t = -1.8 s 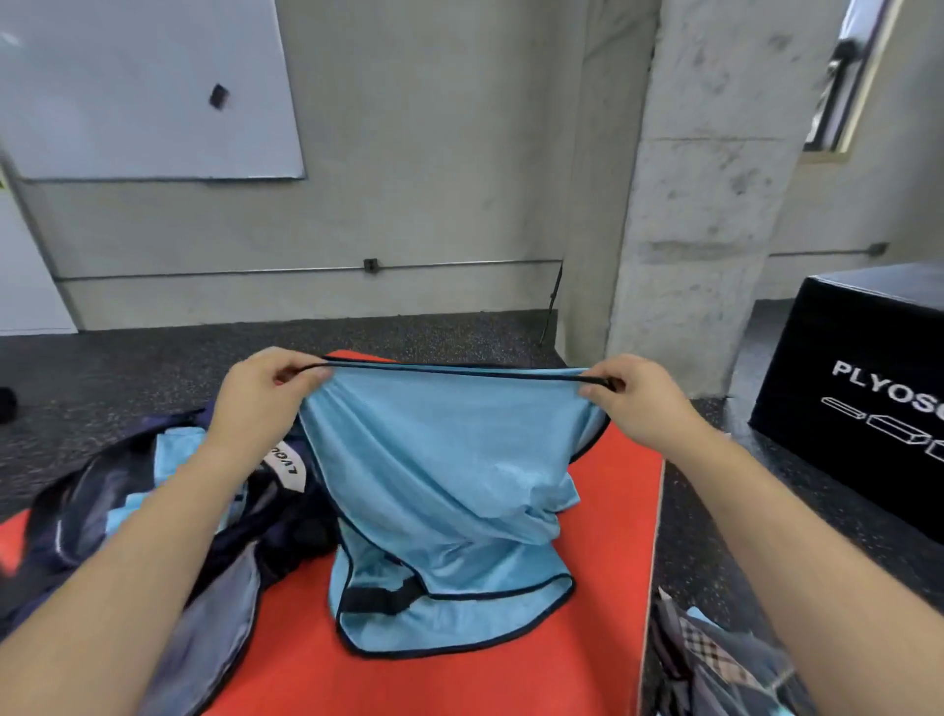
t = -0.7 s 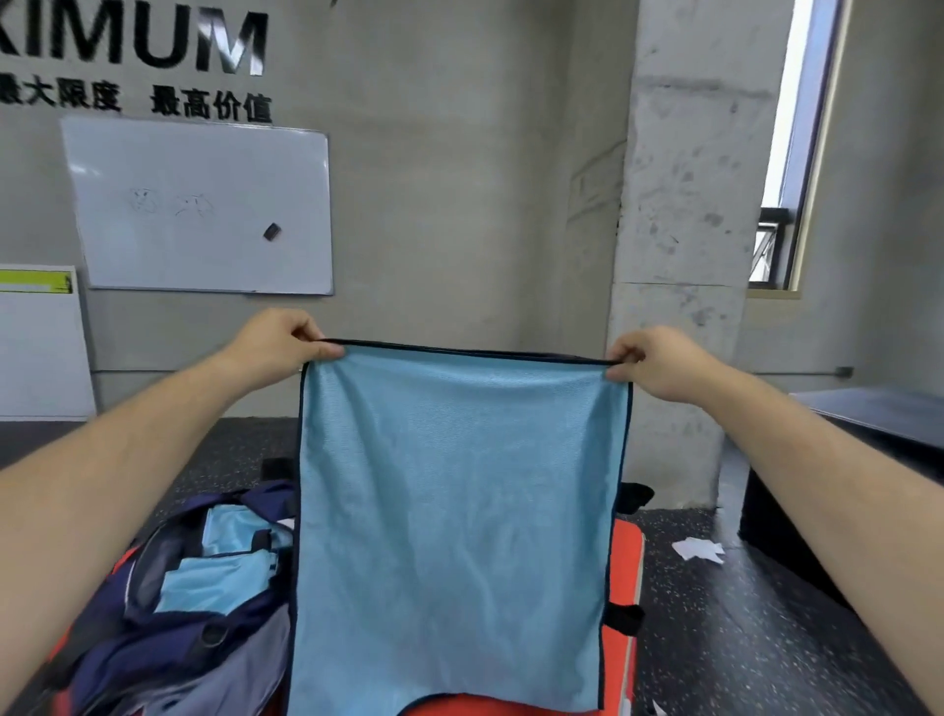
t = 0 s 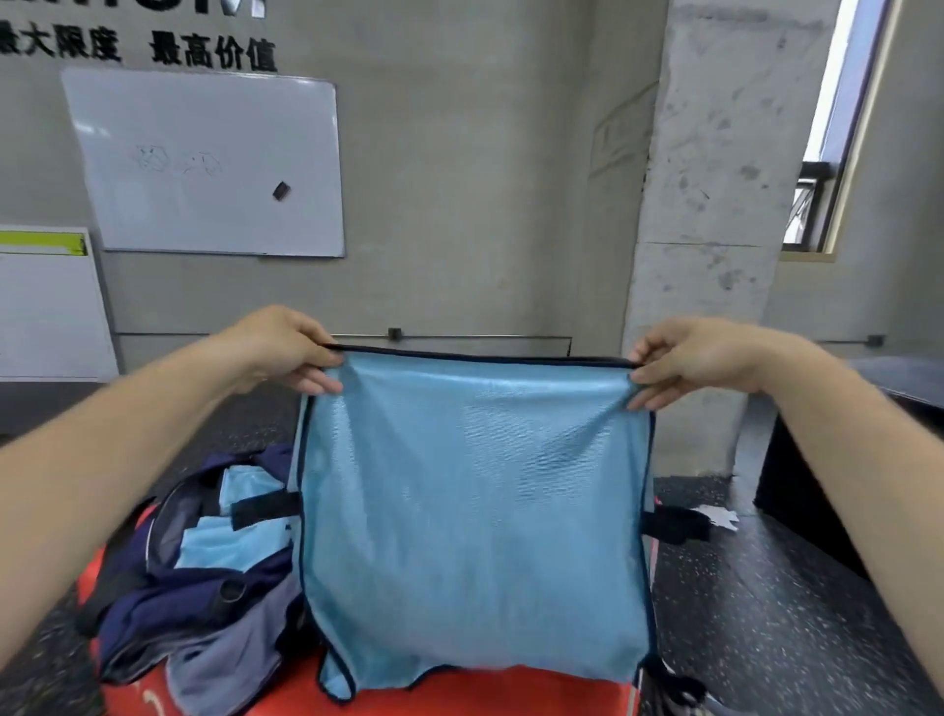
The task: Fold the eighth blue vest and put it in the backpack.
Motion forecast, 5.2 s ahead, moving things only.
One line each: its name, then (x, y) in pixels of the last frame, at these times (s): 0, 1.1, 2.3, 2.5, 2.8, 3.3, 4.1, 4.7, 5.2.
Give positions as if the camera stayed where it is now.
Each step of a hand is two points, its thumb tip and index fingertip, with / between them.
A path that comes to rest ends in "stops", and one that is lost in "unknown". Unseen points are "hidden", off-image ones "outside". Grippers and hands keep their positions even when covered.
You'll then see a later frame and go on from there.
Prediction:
light blue vest with black trim: (476, 517) (496, 494) (500, 583) (503, 588) (505, 588) (502, 590) (506, 591) (491, 597) (474, 604)
left hand: (337, 365)/(335, 359) (396, 514)/(396, 502) (485, 620)/(468, 584) (475, 630)/(463, 590) (454, 595)/(440, 568) (421, 561)/(418, 543) (373, 549)/(366, 521) (408, 581)/(403, 558) (429, 602)/(424, 568)
right hand: (635, 382)/(633, 371) (609, 536)/(603, 527) (500, 627)/(505, 586) (488, 634)/(492, 598) (477, 625)/(476, 588) (435, 582)/(437, 564) (383, 566)/(395, 535) (422, 585)/(425, 556) (490, 605)/(498, 577)

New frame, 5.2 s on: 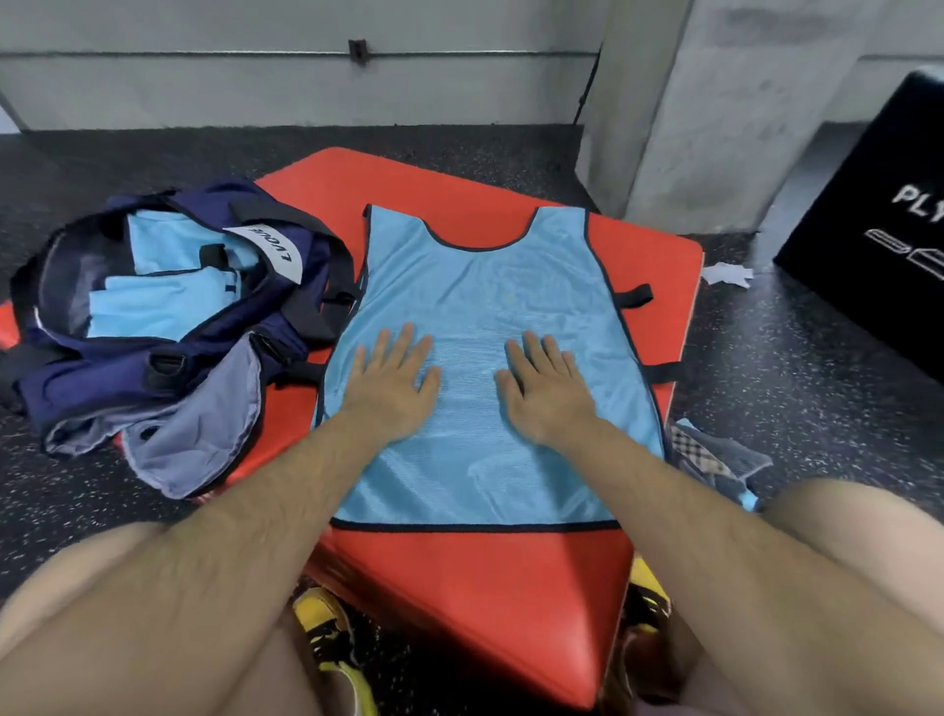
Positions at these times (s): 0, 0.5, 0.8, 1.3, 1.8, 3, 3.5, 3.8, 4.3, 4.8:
light blue vest with black trim: (487, 369) (482, 369) (494, 375) (505, 386) (503, 376) (521, 394) (499, 375) (493, 380) (493, 378) (490, 371)
left hand: (433, 368)/(424, 333) (527, 392)/(518, 354) (606, 472)/(605, 437) (636, 491)/(621, 495) (446, 512)/(456, 486) (356, 307)/(352, 319) (377, 285)/(375, 294) (391, 292)/(388, 296) (390, 290)/(389, 272) (384, 294)/(385, 271)
right hand: (506, 370)/(514, 341) (583, 387)/(592, 356) (615, 431)/(615, 388) (656, 512)/(644, 479) (667, 475)/(659, 463) (684, 304)/(698, 319) (611, 284)/(607, 292) (550, 282)/(549, 274) (410, 272)/(414, 282) (421, 281)/(394, 258)

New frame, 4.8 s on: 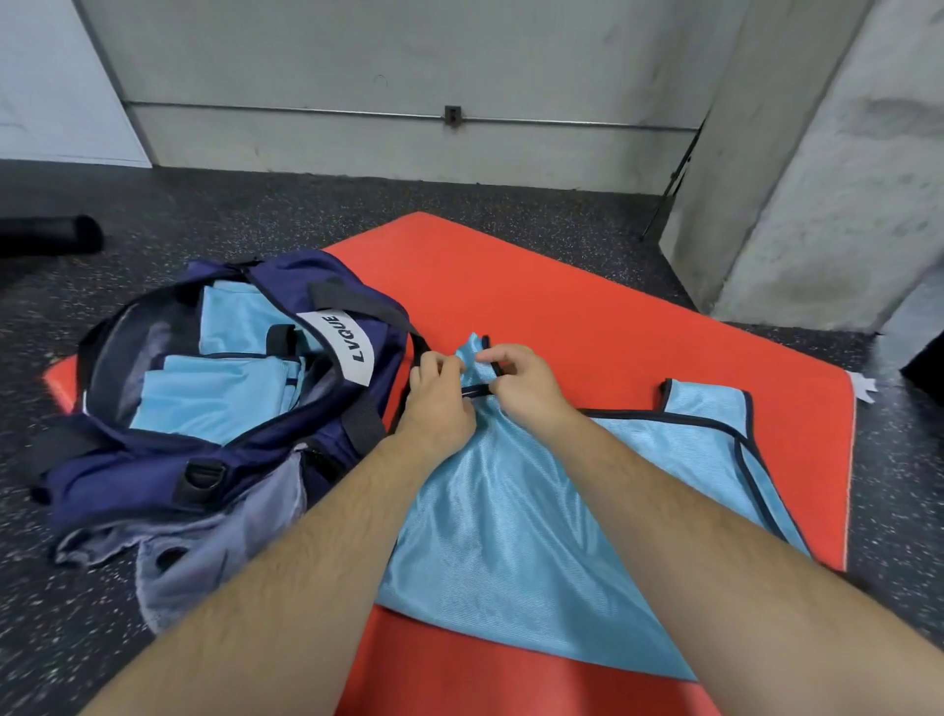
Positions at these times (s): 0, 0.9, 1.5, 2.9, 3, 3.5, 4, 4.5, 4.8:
light blue vest with black trim: (575, 517) (575, 524) (574, 516) (574, 485) (578, 471) (643, 317) (852, 474) (665, 320) (692, 279)
left hand: (458, 399)/(462, 371) (481, 391)/(483, 390) (464, 370)/(480, 378) (464, 346)/(466, 349) (470, 323)/(468, 325) (452, 173)/(459, 157) (303, 62)/outside (396, 97)/(447, 117) (444, 205)/(473, 143)
right hand: (503, 390)/(476, 361) (522, 398)/(534, 396) (619, 424)/(629, 415) (719, 400)/(705, 388) (736, 385)/(721, 373) outside/(927, 248) outside outside outside

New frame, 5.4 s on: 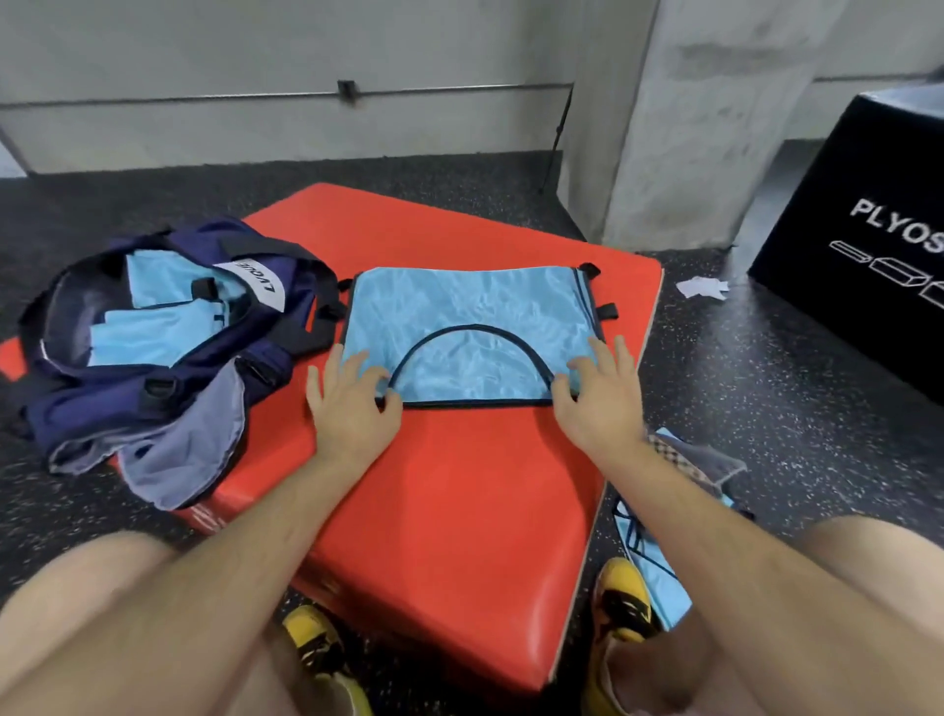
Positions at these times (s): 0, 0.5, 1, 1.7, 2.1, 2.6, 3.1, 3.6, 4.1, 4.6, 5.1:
light blue vest with black trim: (472, 335) (472, 363) (469, 394) (460, 399) (465, 395) (465, 404) (465, 403) (473, 396) (489, 374) (490, 366) (495, 367)
left hand: (389, 397)/(387, 385) (449, 411)/(427, 373) (475, 402)/(460, 365) (586, 360)/(575, 324) (575, 334)/(565, 318) (571, 337)/(565, 319) (572, 341)/(566, 314) (556, 325)/(562, 296) (523, 275)/(515, 263) (470, 331)/(454, 306) (454, 385)/(446, 352)
right hand: (562, 377)/(569, 370) (517, 406)/(532, 373) (500, 407)/(515, 370) (618, 356)/(610, 351) (587, 308)/(596, 312) (571, 311)/(588, 278) (594, 319)/(595, 305) (563, 324)/(573, 299) (538, 313)/(546, 285) (484, 332)/(480, 310) (464, 386)/(470, 357)

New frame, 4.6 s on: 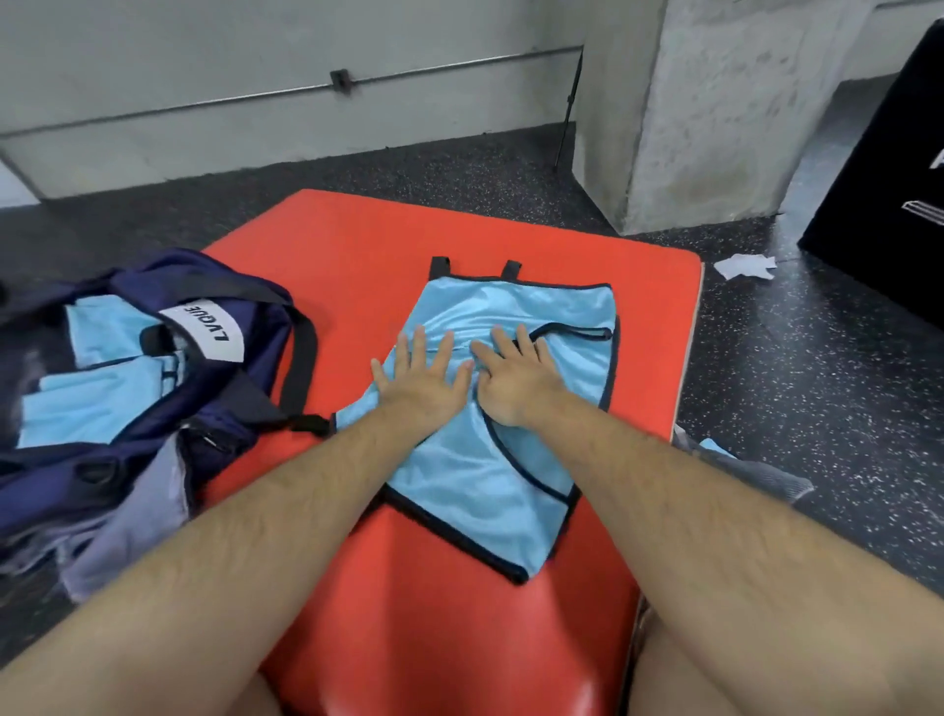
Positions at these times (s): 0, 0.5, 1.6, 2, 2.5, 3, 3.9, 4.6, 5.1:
light blue vest with black trim: (494, 406) (497, 415) (492, 449) (491, 470) (485, 458) (480, 441) (481, 483) (486, 447) (489, 428)
left hand: (467, 365)/(448, 333) (448, 442)/(437, 396) (481, 533)/(487, 468) (404, 569)/(414, 534) (350, 596)/(370, 557) (356, 461)/(350, 496) (337, 481)/(347, 464) (365, 426)/(382, 384) (374, 406)/(387, 372)
right hand: (483, 368)/(478, 337) (457, 446)/(465, 403) (575, 552)/(572, 476) (593, 604)/(576, 566) (585, 559)/(591, 543) (578, 474)/(574, 462) (632, 464)/(601, 480) (589, 399)/(569, 370) (589, 389)/(570, 360)

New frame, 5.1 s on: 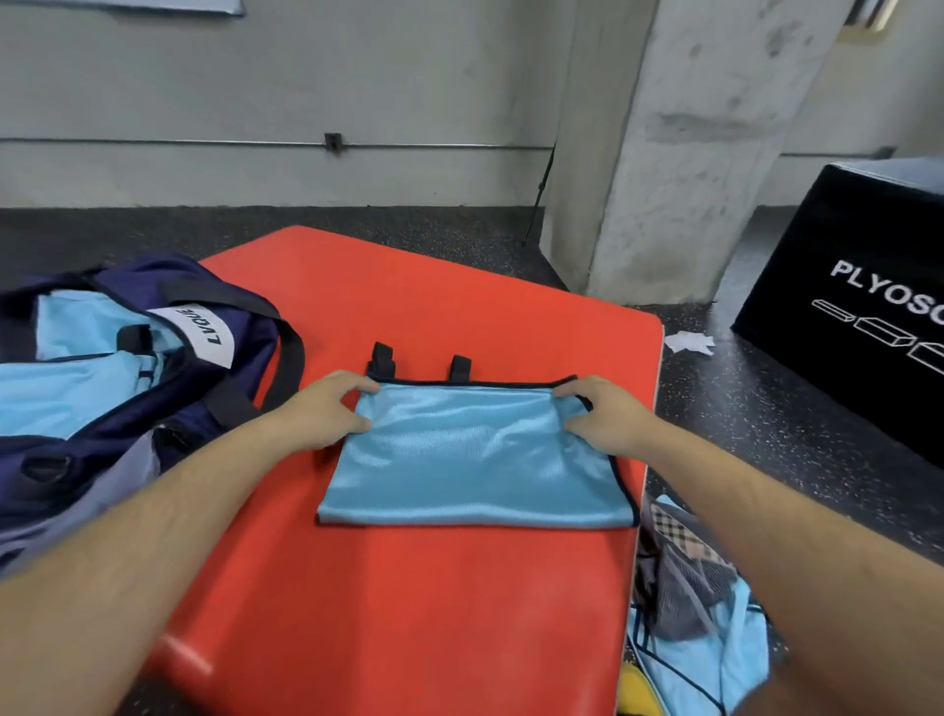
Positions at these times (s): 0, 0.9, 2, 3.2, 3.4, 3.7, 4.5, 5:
light blue vest with black trim: (475, 453) (470, 453) (434, 490) (425, 483) (426, 487) (423, 500) (422, 470) (411, 467)
left hand: (362, 425)/(378, 392) (442, 427)/(417, 385) (433, 409)/(406, 371) (421, 531)/(403, 467) (391, 542)/(375, 473) (415, 614)/(419, 507) (367, 527)/(382, 510) (336, 473)/(338, 435)
right hand: (573, 421)/(554, 394) (451, 418)/(432, 388) (453, 400)/(479, 369) (459, 541)/(456, 483) (475, 549)/(467, 487) (467, 624)/(439, 553) (491, 545)/(469, 493) (521, 468)/(495, 484)

